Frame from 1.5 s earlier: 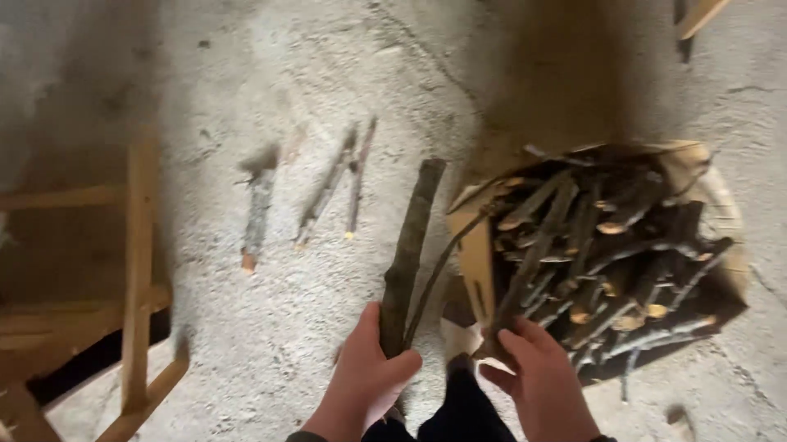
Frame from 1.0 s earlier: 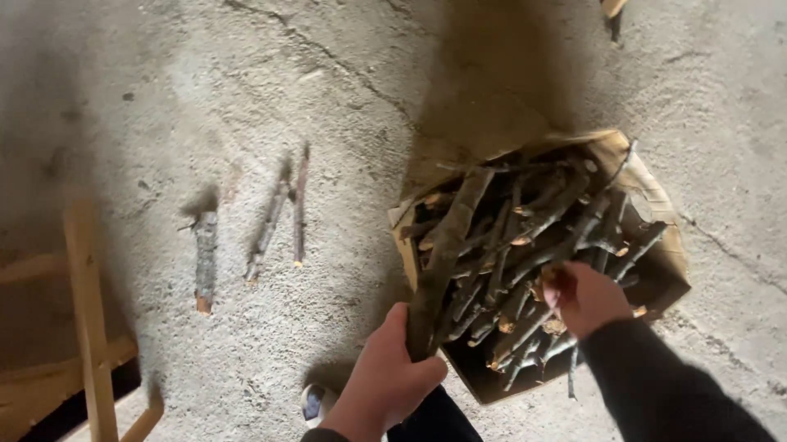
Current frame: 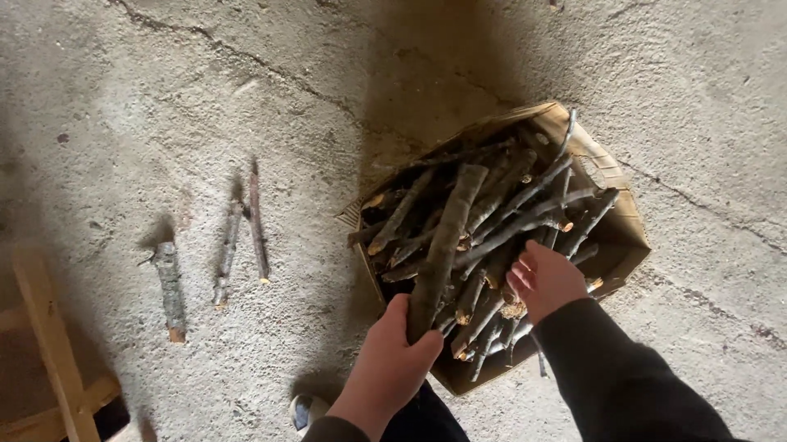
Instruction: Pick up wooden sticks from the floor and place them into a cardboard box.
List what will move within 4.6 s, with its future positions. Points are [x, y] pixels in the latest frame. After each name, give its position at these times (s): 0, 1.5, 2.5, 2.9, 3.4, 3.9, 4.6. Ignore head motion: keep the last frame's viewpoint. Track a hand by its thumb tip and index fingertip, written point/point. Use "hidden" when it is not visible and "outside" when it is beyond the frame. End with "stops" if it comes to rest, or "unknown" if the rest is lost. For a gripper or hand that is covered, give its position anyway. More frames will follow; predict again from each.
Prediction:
thick gray stick with a side stub: [170, 290] [170, 290] [170, 290] [170, 290] [178, 287] [187, 282] [159, 289]
pair of thin sticks, one knobby and one reddish: [243, 239] [243, 239] [243, 239] [243, 239] [245, 237] [250, 241] [180, 255]
left hand: [434, 335]/[427, 332] [270, 358]/[278, 354] [162, 323]/[171, 319] [194, 308]/[197, 300] [190, 300]/[176, 302] [197, 280]/[195, 280] [184, 301]/[195, 284]
right hand: [511, 271]/[511, 268] [393, 233]/[394, 221] [255, 270]/[281, 262] [234, 247]/[267, 240] [229, 235]/[275, 221] [236, 230]/[277, 224] [153, 241]/[194, 239]

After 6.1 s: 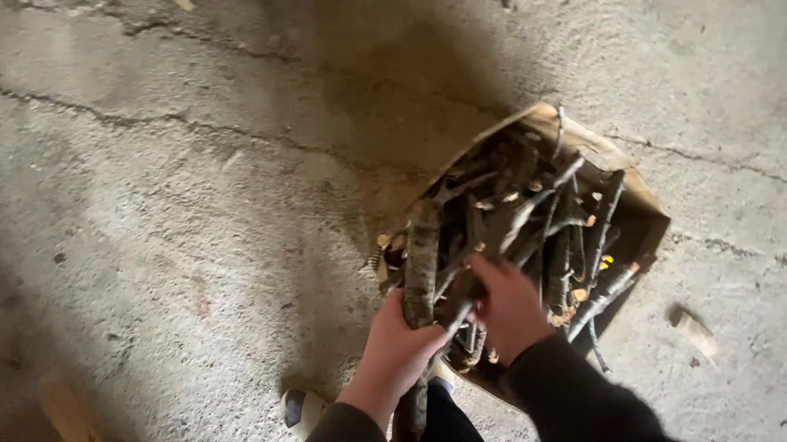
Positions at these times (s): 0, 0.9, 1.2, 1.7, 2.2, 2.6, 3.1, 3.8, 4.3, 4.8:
thick gray stick with a side stub: [418, 307] [487, 299] [549, 278] [526, 250] stops
pair of thin sticks, one knobby and one reddish: [473, 270] [482, 208] stops
left hand: [437, 333]/[432, 310] [518, 335]/[503, 301] [534, 330]/[538, 318] [469, 341]/[459, 326] [386, 354]/[387, 346] [364, 354]/[363, 346] [365, 373]/[362, 364] [391, 410]/[390, 407] [405, 343]/[410, 336] unknown
right hand: [474, 300]/[456, 272] [529, 264]/[502, 284] [550, 282]/[540, 272] [567, 282]/[547, 280] [527, 309]/[515, 301] [564, 318]/[546, 310] [677, 259]/[668, 256] [654, 186]/[642, 181] [603, 132]/[594, 148] [620, 125]/[609, 153]

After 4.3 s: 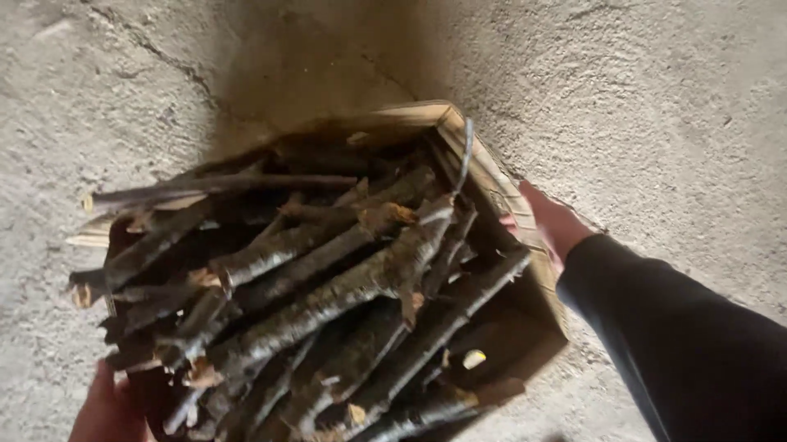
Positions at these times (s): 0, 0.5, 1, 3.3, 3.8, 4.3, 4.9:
right hand: [524, 179]/[517, 200] [551, 179]/[537, 215] [692, 330]/[630, 348] unknown

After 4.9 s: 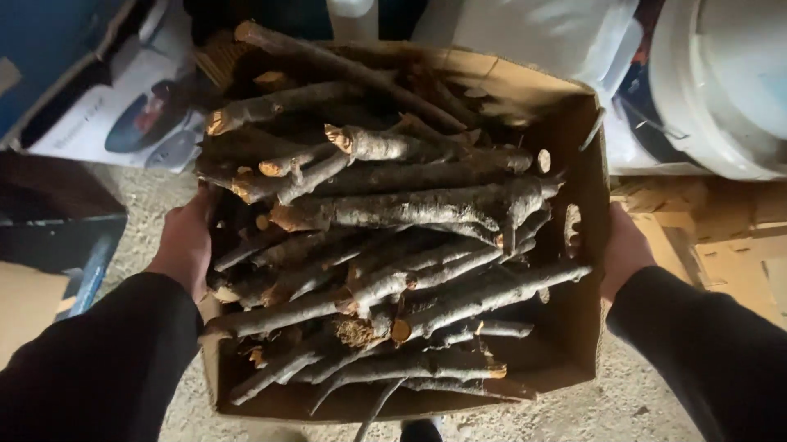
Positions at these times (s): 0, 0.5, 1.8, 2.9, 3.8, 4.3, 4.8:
left hand: [210, 181]/[240, 199] [187, 244]/[191, 243] outside outside outside outside outside
right hand: [600, 208]/[590, 217] [603, 229]/[585, 227] outside outside outside outside outside

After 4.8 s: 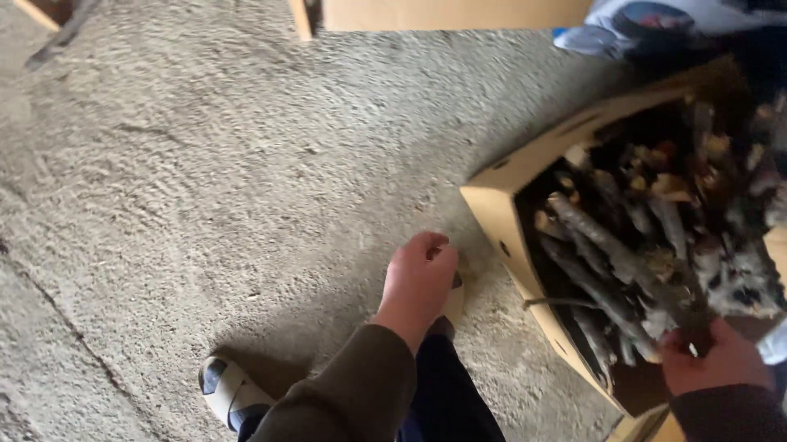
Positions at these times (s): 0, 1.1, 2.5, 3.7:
gray stick with a thin forked twig: [621, 260] [640, 261] hidden hidden
left hand: [445, 255]/[448, 245] [287, 406]/[299, 387] unknown
right hand: [670, 336]/[689, 346] [521, 303]/[523, 307] unknown

